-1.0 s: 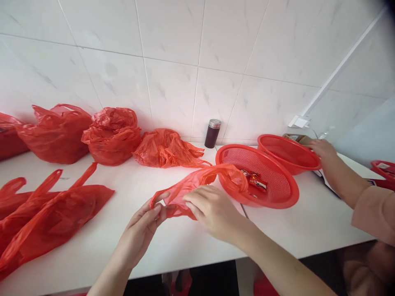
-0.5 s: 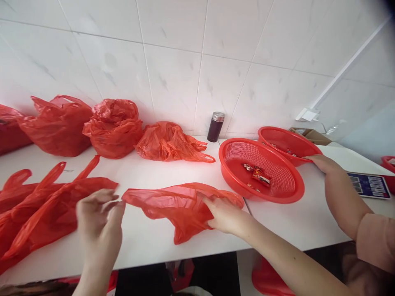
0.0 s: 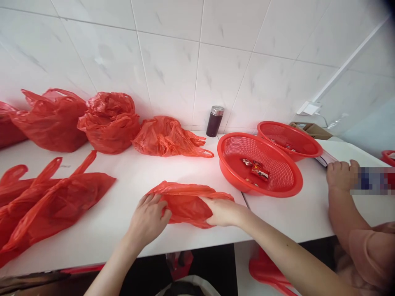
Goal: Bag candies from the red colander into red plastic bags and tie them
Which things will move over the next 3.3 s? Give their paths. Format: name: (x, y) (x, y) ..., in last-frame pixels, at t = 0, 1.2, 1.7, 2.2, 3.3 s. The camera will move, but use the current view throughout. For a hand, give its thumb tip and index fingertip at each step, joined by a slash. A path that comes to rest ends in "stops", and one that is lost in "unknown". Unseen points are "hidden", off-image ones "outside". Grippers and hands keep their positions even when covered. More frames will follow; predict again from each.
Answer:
red plastic bag: (187, 204) (186, 205) (184, 201) (186, 202) (192, 210)
red snack packet: hidden hidden hidden (236, 157) (204, 206)
left hand: (167, 208)/(167, 215) (166, 214)/(172, 194) (158, 212)/(153, 198) (162, 213)/(159, 198) (164, 213)/(162, 194)
right hand: (207, 223)/(196, 198) (227, 195)/(219, 187) unknown

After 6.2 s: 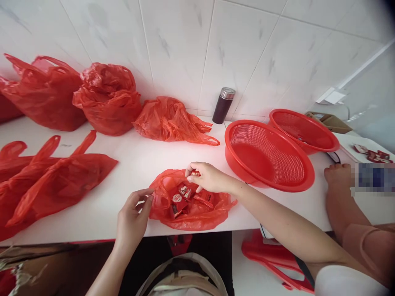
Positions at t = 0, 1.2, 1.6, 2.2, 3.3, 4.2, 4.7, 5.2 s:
red plastic bag: (190, 201) (188, 201) (188, 200) (189, 195) (167, 202) (167, 183) (175, 176) (175, 185)
small red wrapped candy: (195, 174) (191, 182) (191, 182) hidden hidden hidden hidden hidden
left hand: (152, 196)/(153, 194) (146, 202)/(150, 201) (145, 199)/(146, 198) (122, 158)/(123, 157) (191, 131)/(189, 152) (158, 139)/(175, 131) (171, 151)/(180, 142) unknown
right hand: (187, 180)/(187, 180) (290, 168)/(284, 166) (249, 166)/(246, 164) (249, 181)/(246, 178) (176, 115)/(151, 74) (177, 136)/(172, 142) (188, 144)/(187, 150) (214, 152)/(212, 162)

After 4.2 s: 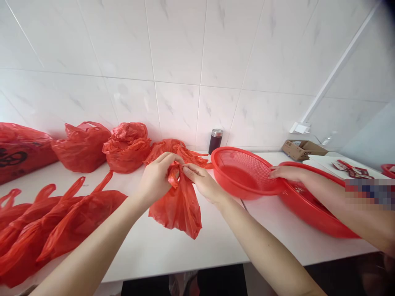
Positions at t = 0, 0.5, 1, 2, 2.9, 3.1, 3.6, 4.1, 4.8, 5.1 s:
red plastic bag: (177, 206) (183, 200) (181, 213) (187, 206) (194, 207) (194, 208) (186, 208) (182, 211) (181, 207) (185, 215)
left hand: (170, 173)/(182, 167) (179, 181)/(185, 174) unknown
right hand: (184, 169)/(180, 174) (191, 174)/(190, 180) (211, 180)/(211, 190) (204, 191)/(200, 191) (207, 195)/(204, 195) (206, 196)/(206, 198) (203, 194)/(205, 192) (207, 191)/(203, 195) (212, 188)/(207, 190) (219, 188)/(214, 186)

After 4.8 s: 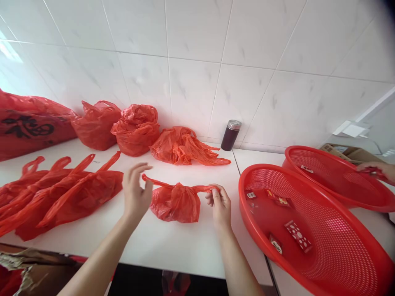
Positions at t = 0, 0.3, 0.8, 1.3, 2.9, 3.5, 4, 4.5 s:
red plastic bag: (176, 203) (180, 211) (41, 198) outside outside stops
knotted red bag of candy: (83, 197) (83, 197) (83, 197) (83, 197) (76, 196) outside outside outside
left hand: (154, 181)/(155, 171) (178, 197)/(182, 196) (17, 181)/(34, 173) outside (82, 181)/(75, 185) outside unknown
right hand: (215, 188)/(210, 188) (223, 189)/(218, 185) (203, 195)/(203, 195) (114, 233)/(118, 230) (82, 244)/(77, 247) (82, 247)/(78, 250) stops

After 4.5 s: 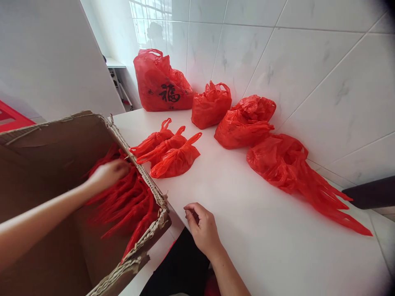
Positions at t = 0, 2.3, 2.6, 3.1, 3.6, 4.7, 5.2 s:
knotted red bag of candy: (177, 161) hidden hidden (134, 232) stops
knotted red bag of candy: (165, 148) (165, 148) (165, 148) (165, 148) (167, 151) (86, 271) hidden
knotted red bag of candy: (153, 141) (153, 141) (153, 141) (153, 141) (157, 144) (79, 281) hidden

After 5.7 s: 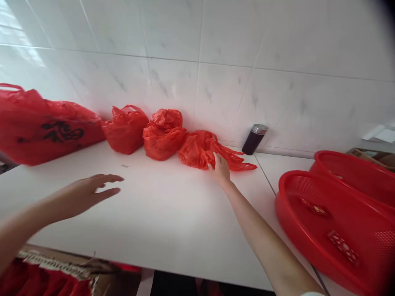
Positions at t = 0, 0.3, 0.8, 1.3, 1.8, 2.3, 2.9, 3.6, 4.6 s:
red plastic bag: hidden (229, 178) (244, 165) (226, 206) (213, 218) (220, 200) (221, 225) (236, 241) (233, 244)
left hand: (117, 189)/(120, 179) (192, 182)/(192, 165) (210, 165)/(203, 153) (212, 198)/(216, 202) (213, 222)/(211, 224) (181, 215)/(179, 211) (194, 209)/(193, 190) (206, 223)/(203, 215) (207, 223)/(205, 215)
right hand: (210, 165)/(211, 155) (210, 182)/(209, 172) (256, 176)/(252, 176) (242, 192)/(239, 192) (219, 222)/(215, 211) (252, 196)/(251, 186) (261, 200)/(255, 195) (289, 266)/(266, 232) (275, 191)/(271, 184)

